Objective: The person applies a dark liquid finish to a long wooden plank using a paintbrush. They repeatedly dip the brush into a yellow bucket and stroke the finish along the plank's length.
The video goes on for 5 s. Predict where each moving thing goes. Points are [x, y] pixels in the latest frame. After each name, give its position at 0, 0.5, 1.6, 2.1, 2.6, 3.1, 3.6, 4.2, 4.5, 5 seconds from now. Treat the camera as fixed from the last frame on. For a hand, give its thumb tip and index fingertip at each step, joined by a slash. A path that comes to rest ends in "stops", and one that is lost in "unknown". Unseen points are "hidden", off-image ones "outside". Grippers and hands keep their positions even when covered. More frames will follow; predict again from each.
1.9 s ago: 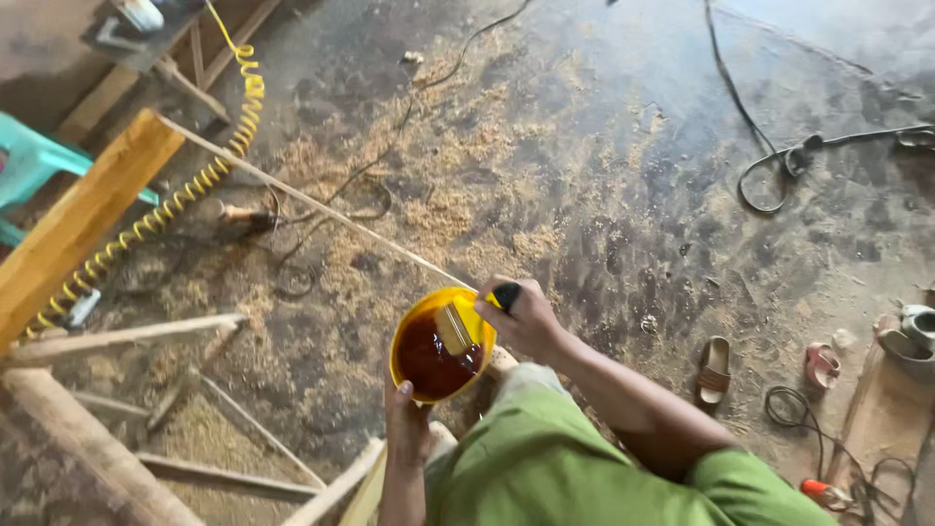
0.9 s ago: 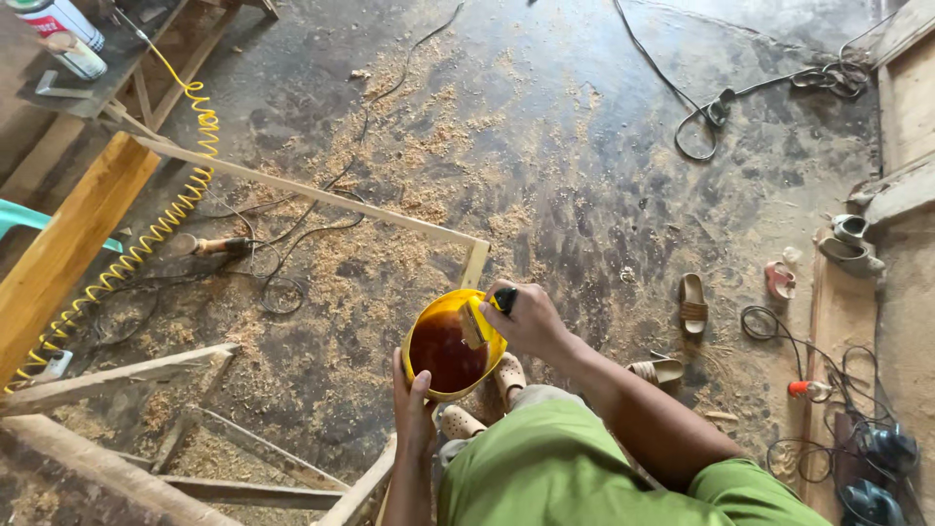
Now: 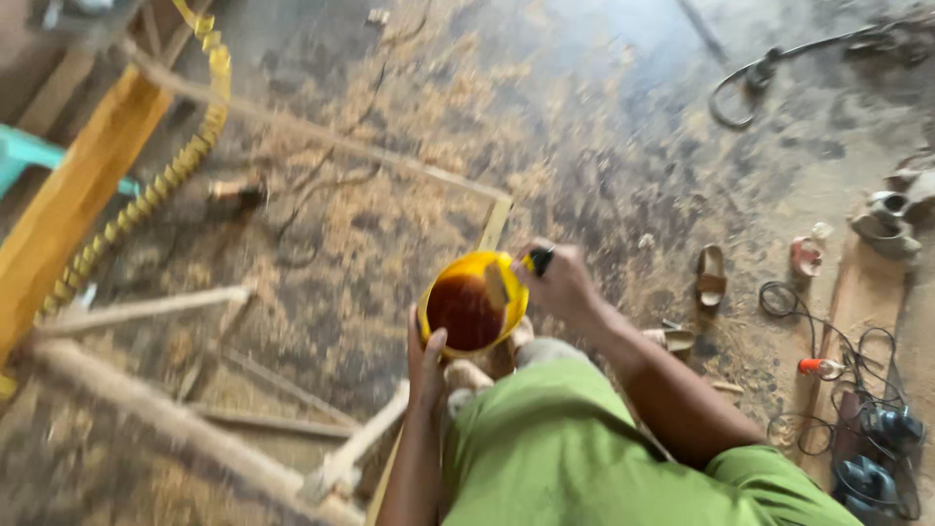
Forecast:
yellow bucket: [472, 304] [471, 293] [438, 270] [456, 273] [464, 272] [471, 272] [461, 276] [421, 297] [413, 309] [407, 320]
yellow and black paintbrush: [517, 272] [513, 257] [477, 228] [499, 238] [512, 240] [521, 240] [525, 237] [556, 228] [521, 239] [499, 233]
left hand: [442, 334]/[414, 306] [452, 323]/[410, 297] [411, 296]/[387, 277] [422, 294]/[398, 275] [432, 293]/[408, 272] [438, 289]/[414, 268] [429, 297]/[411, 277] [391, 337]/[385, 315] [387, 352]/[386, 330] [389, 367]/[382, 343]
right hand: [517, 264]/[522, 259] [510, 248]/[513, 244] [478, 218]/[481, 220] [498, 230]/[503, 229] [513, 231]/[514, 233] [523, 230]/[523, 231] [532, 227]/[529, 230] [565, 218]/[564, 218] [532, 228]/[531, 230] [508, 245]/[512, 245]

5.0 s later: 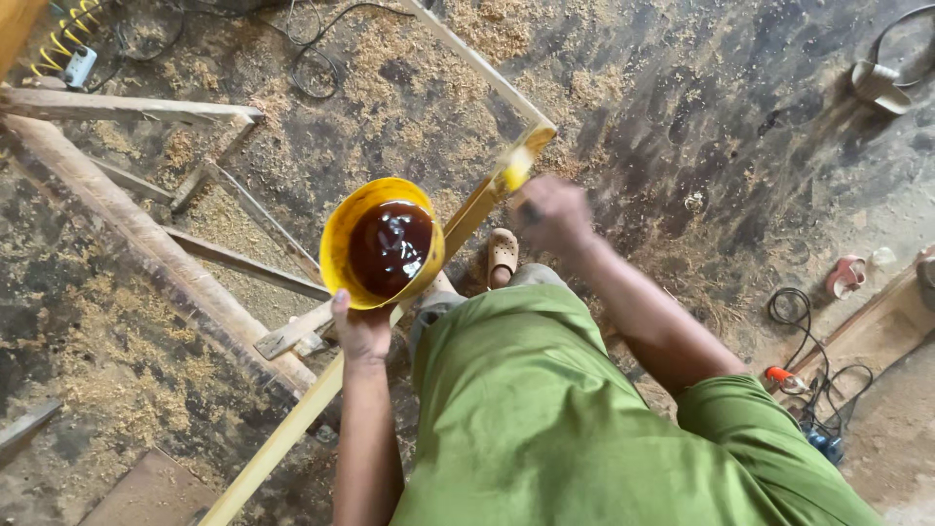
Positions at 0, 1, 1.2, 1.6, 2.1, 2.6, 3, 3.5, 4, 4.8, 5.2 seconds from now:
yellow bucket: [381, 243] [338, 270] [331, 272] [285, 283] [278, 279] [304, 256] [325, 248] [325, 254] [310, 255] [312, 256] [308, 264]
yellow and black paintbrush: [516, 178] [495, 177] [574, 102] [392, 260] [482, 90] [461, 164] [454, 141] [492, 97] [468, 132] [493, 105] [493, 119]
left hand: [343, 294]/[352, 254] [307, 327]/[314, 288] [299, 328]/[300, 287] [249, 332]/[255, 283] [243, 332]/[248, 288] [276, 309]/[276, 274] [299, 301]/[302, 270] [301, 306]/[304, 276] [285, 308]/[288, 275] [277, 308]/[281, 280] [272, 315]/[276, 284]
right hand: [520, 196]/[525, 198] [515, 163]/[508, 163] [567, 102]/[570, 103] [396, 259]/[403, 257] [470, 95]/[487, 104] [447, 136]/[461, 142] [446, 137]/[467, 140] [467, 101]/[483, 94] [451, 119]/[459, 115] [473, 105]/[485, 103] [468, 114]/[484, 110]

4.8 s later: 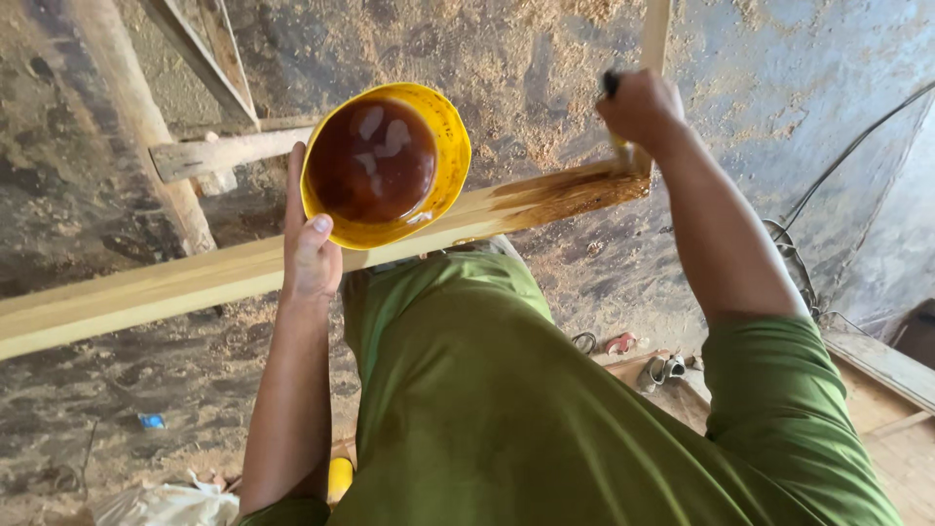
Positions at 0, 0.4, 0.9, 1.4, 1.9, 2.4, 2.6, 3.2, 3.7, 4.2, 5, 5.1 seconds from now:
yellow bucket: [384, 165] [377, 173] [360, 188] [324, 197] [333, 200] [341, 229] [320, 260] [255, 346] [175, 420] [110, 445] outside [28, 409]
yellow and black paintbrush: [617, 126] [610, 140] [602, 147] [656, 154] [513, 225] [614, 212] [462, 262] [598, 210] [461, 248] [317, 299] [265, 307] [288, 311]
left hand: [328, 219]/[303, 145] [318, 225]/[295, 148] [301, 242]/[283, 154] [263, 254]/[244, 171] [266, 252]/[253, 171] [278, 289]/[283, 221] [269, 332]/[276, 272] [216, 431]/[222, 356] [149, 495]/[140, 429] [83, 514]/[86, 448] outside outside
right hand: [602, 106]/[611, 115] [595, 114]/[609, 124] [588, 128]/[588, 126] [663, 131]/[674, 132] [532, 218]/[528, 220] [614, 211]/[611, 227] [485, 254]/[486, 250] [594, 206]/[597, 228] [477, 246]/[475, 241] [338, 307]/[335, 301] [313, 299]/[316, 294] [296, 304]/[301, 298]

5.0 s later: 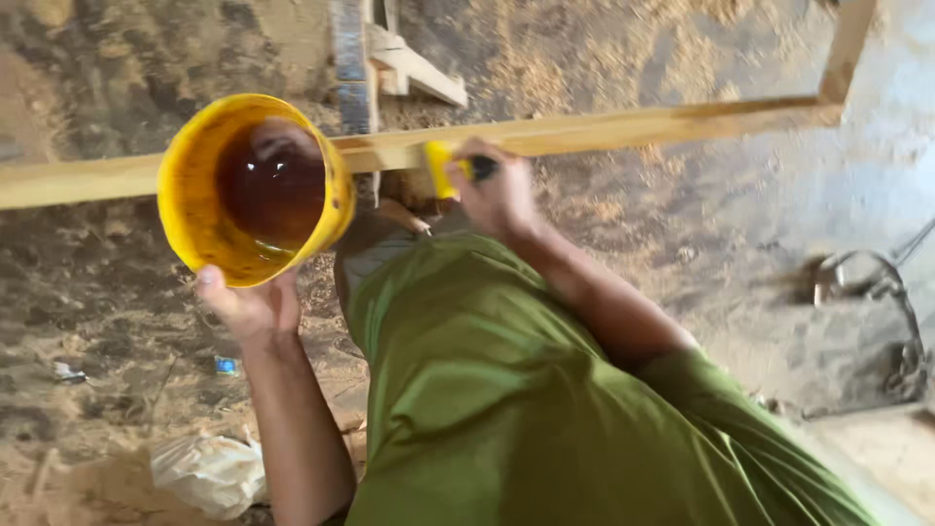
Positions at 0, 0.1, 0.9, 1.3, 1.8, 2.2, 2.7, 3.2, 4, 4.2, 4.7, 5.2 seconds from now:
yellow bucket: [256, 190] [285, 172] [217, 87] [278, 81] [361, 31] [433, 20] outside outside [475, 3] [451, 9] [399, 7] [404, 1]
yellow and black paintbrush: [451, 169] [480, 169] [419, 84] [704, 70] [571, 82] [795, 21] outside outside [740, 61] [758, 48] [565, 67] [712, 74]
left hand: [224, 264]/[244, 192] [223, 248]/[232, 181] [138, 136]/[152, 76] [207, 121]/[225, 78] [297, 67]/[319, 36] [375, 44]/[370, 10] [494, 19]/outside [517, 9]/outside [420, 23]/outside [399, 33]/outside [342, 37]/[341, 1] [343, 24]/outside
right hand: [500, 166]/[502, 163] [492, 161]/[495, 157] [430, 65]/[437, 78] [713, 45]/[732, 48] [591, 54]/[594, 69] [818, 13]/[830, 9] outside outside [753, 40]/[752, 52] [754, 26]/[773, 39] [577, 46]/[579, 51] [719, 47]/[731, 61]

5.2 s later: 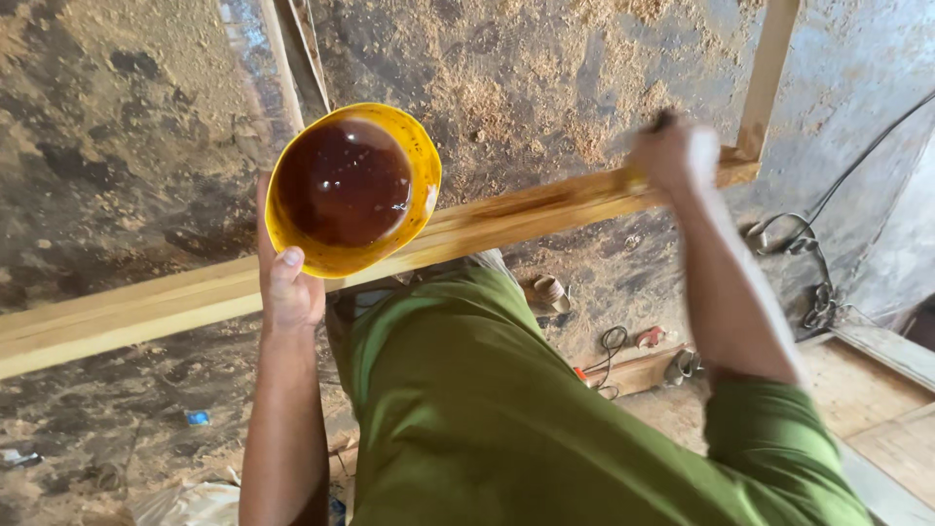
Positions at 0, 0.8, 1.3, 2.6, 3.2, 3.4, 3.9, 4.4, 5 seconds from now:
yellow bucket: [354, 190] [374, 172] [445, 153] [479, 140] [489, 152] [487, 155] [485, 165] [471, 179] [420, 189]
yellow and black paintbrush: [646, 158] [564, 183] [704, 131] [712, 123] [769, 119] [768, 121] [641, 159] [812, 147] [698, 211]
left hand: [301, 252]/[276, 167] [322, 224]/[290, 150] [395, 189]/[363, 126] [437, 166]/[402, 106] [447, 177]/[412, 113] [448, 181]/[410, 116] [444, 198]/[408, 129] [430, 218]/[401, 141] [366, 232]/[376, 179]
right hand: [650, 134]/[662, 145] [583, 156]/[588, 168] [708, 97]/[720, 107] [713, 97]/[729, 109] [764, 117]/[775, 118] [771, 120]/[779, 122] [657, 155]/[650, 157] [800, 138]/[808, 154] [682, 210]/[689, 220]

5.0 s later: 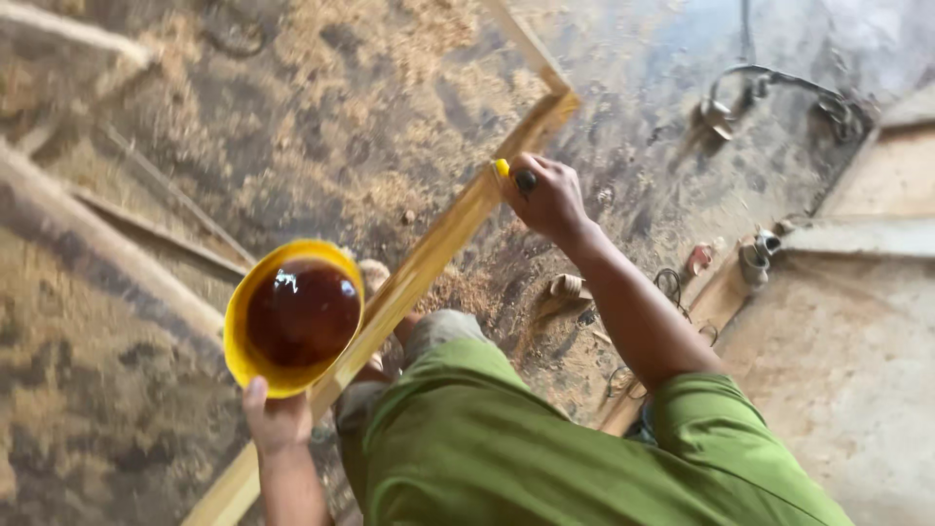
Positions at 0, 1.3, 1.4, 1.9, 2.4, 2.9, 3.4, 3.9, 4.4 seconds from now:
yellow bucket: [295, 319] [175, 486] [172, 486] [162, 495] [191, 479] [240, 463] [237, 455] [224, 467] [215, 468]
yellow and black paintbrush: [508, 174] [457, 286] [402, 325] [357, 362] [306, 420] [397, 345] [325, 422] [392, 336] [382, 245]
left hand: [261, 382]/[262, 334] outside/[130, 505] outside/[128, 505] outside/[119, 514] outside/[151, 494] outside/[202, 474] outside/[199, 469] outside/[191, 489] outside/[180, 501]
right hand: [496, 183]/[509, 185] [446, 290]/[449, 298] [398, 328]/[405, 340] [345, 368]/[357, 364] [305, 424]/[313, 409] [381, 349]/[395, 343] [317, 433]/[328, 410] [381, 346]/[395, 340] [371, 235]/[389, 224]

